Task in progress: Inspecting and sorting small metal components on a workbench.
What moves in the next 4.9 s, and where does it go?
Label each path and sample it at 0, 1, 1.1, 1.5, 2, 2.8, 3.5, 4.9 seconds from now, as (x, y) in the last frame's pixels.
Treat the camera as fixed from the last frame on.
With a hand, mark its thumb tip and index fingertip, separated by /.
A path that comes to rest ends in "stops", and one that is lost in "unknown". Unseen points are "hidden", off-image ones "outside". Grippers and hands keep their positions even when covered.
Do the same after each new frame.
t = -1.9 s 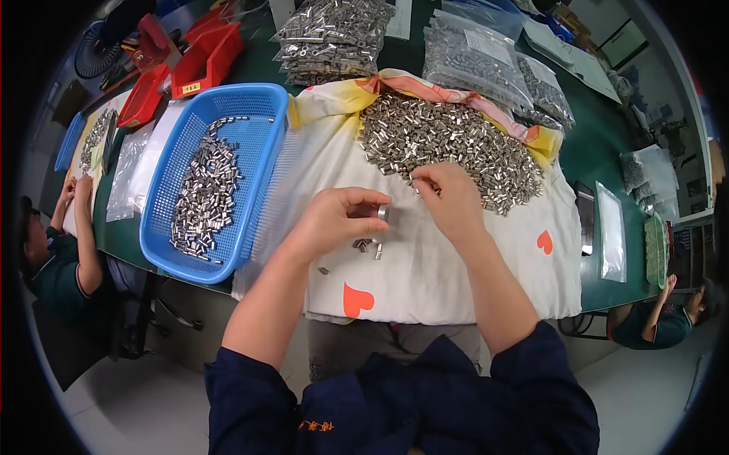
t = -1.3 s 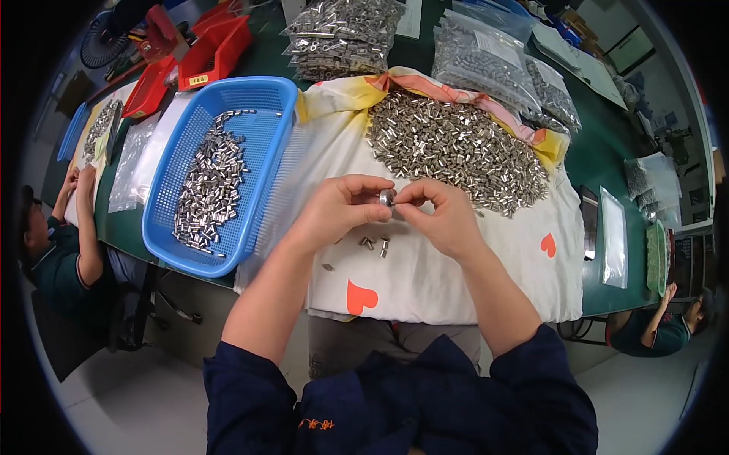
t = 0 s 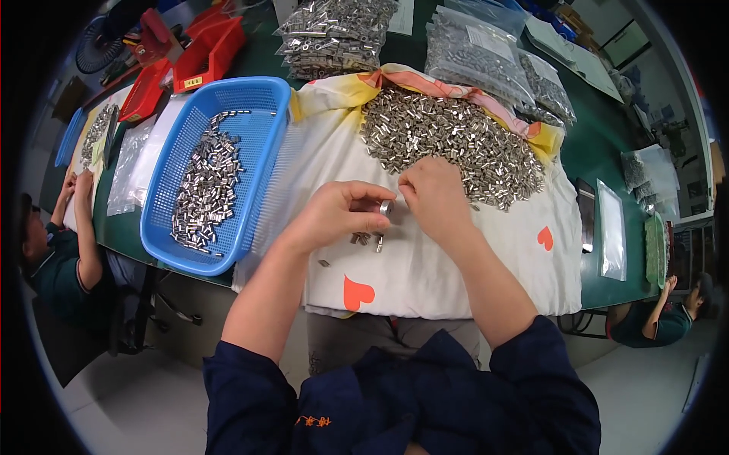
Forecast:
round steel ring gauge: (385, 207) (378, 197) (379, 198) (382, 205) (378, 194) (379, 203) (356, 164) (391, 172)
small metal sleeve: hidden hidden hidden (395, 169) (392, 184) (384, 203) hidden hidden
left hand: (384, 225)/(391, 201) (380, 209)/(383, 186) (380, 211)/(384, 190) (383, 222)/(388, 199) (377, 208)/(381, 184) (379, 216)/(384, 193) (355, 174)/(357, 155) (388, 183)/(396, 164)
right hand: (405, 186)/(406, 185) (392, 202)/(392, 197) (395, 204)/(394, 202) (400, 181)/(400, 169) (399, 187)/(397, 184) (391, 208)/(391, 201) (330, 269)/(322, 253) (417, 219)/(411, 200)

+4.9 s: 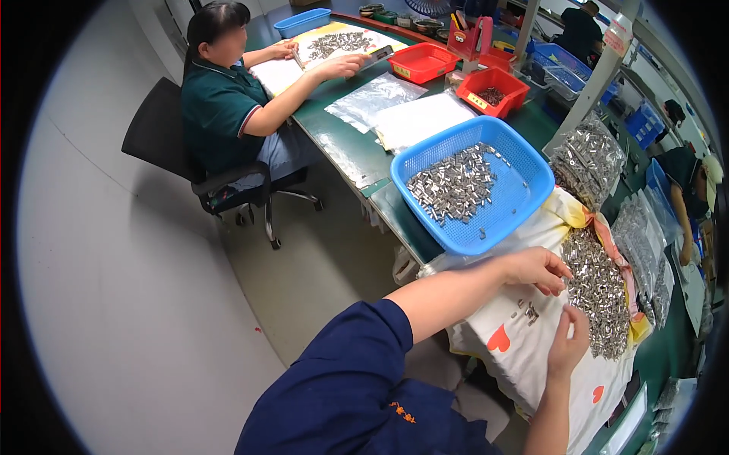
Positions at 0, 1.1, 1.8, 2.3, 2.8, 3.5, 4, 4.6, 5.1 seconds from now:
round steel ring gauge: (564, 282) (544, 307) (557, 294) (557, 293) (557, 303) (544, 302) (552, 296) (546, 293) (542, 299)
left hand: (560, 288)/(568, 279) (537, 316)/(549, 305) (551, 304)/(561, 291) (551, 303)/(558, 290) (552, 312)/(559, 299) (537, 313)/(547, 302) (544, 306)/(552, 292) (541, 303)/(548, 289) (538, 307)/(545, 296)
right hand: (556, 321)/(560, 308) (566, 307)/(568, 307) (558, 304)/(560, 302) (560, 304)/(561, 300) (558, 311)/(559, 309) (558, 298)/(561, 289) (560, 303)/(561, 299) (551, 304)/(554, 300) (569, 303)/(572, 299)

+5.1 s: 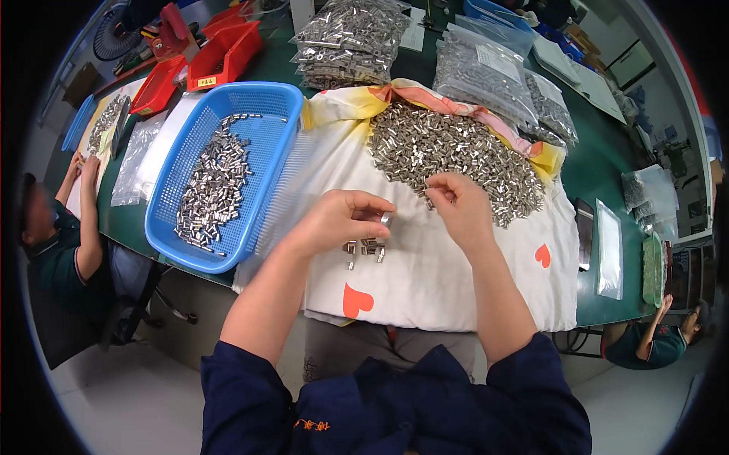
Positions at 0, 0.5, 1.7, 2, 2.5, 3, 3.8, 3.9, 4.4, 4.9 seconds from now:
small metal sleeve: hidden hidden hidden hidden hidden (434, 199) (391, 213) (392, 212) (390, 215) hidden
right hand: (426, 198)/(427, 191) (418, 202)/(419, 201) (423, 197)/(422, 193) (406, 209)/(406, 205) (398, 218)/(398, 212) (437, 201)/(439, 198) (398, 220)/(399, 217) (397, 219)/(398, 214) (397, 222)/(399, 215) (430, 193)/(432, 190)

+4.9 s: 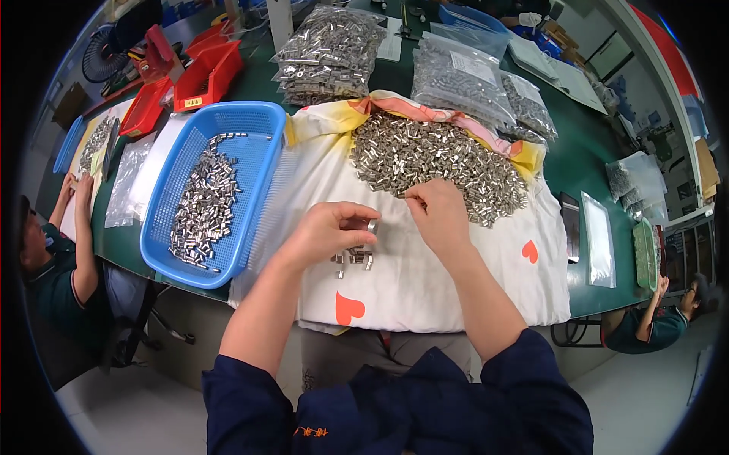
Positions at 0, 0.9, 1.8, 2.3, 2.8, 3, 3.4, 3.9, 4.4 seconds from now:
small metal sleeve: hidden hidden (405, 198) (395, 204) (377, 215) (376, 218) (376, 216) hidden hidden
right hand: (413, 200)/(414, 196) (383, 222)/(383, 215) (412, 202)/(411, 196) (400, 209)/(399, 206) (383, 221)/(382, 214) (386, 222)/(385, 217) (386, 221)/(386, 215) (403, 199)/(403, 191) (397, 202)/(399, 199)

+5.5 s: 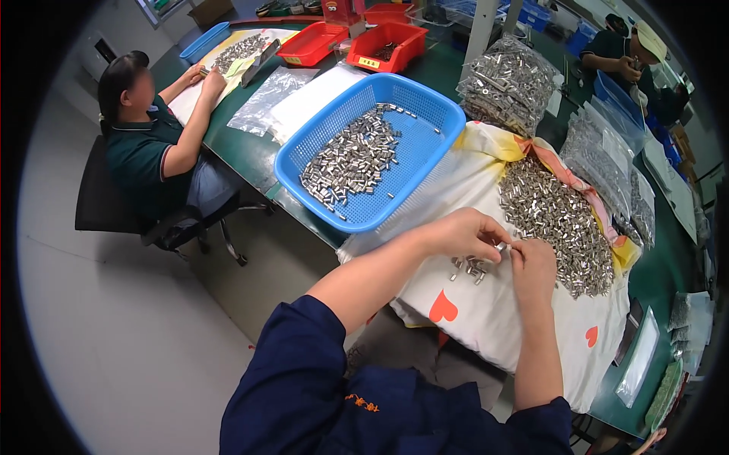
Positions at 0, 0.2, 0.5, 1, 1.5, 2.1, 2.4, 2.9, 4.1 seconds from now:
round steel ring gauge: (502, 247) (498, 244) (491, 234) (492, 239) (499, 239) (500, 252) (501, 256) (505, 250) (492, 238)
left hand: (496, 261)/(505, 244) (493, 259)/(502, 241) (487, 245)/(496, 227) (488, 245)/(497, 228) (497, 252)/(501, 232) (494, 265)/(504, 248) (493, 268)/(504, 252) (498, 263)/(507, 247) (488, 251)/(496, 237)
right hand: (514, 252)/(516, 245) (515, 250)/(515, 246) (503, 247)/(502, 239) (501, 250)/(503, 246) (506, 250)/(508, 247) (520, 238)/(523, 230) (518, 241)/(518, 234) (517, 248)/(518, 244) (501, 252)/(503, 247)

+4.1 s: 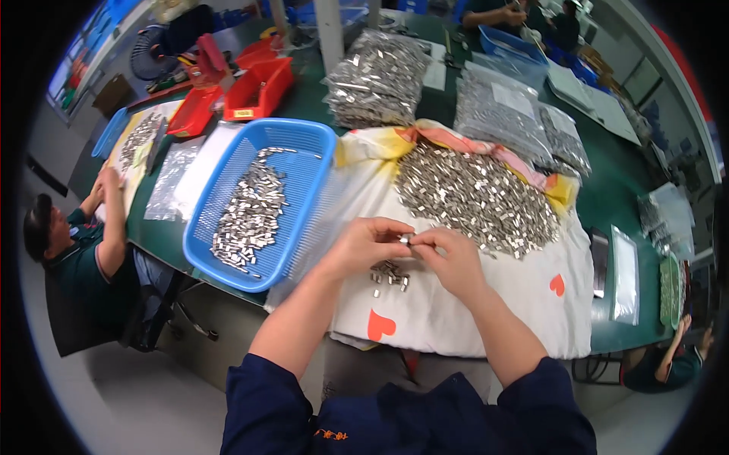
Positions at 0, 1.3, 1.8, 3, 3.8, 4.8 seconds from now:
small metal sleeve: hidden hidden hidden hidden (433, 224) (411, 241)
right hand: (418, 249)/(418, 244) (417, 243)/(417, 236) (417, 246)/(419, 242) (418, 247)/(419, 240) (439, 231)/(438, 227) (418, 247)/(419, 242)

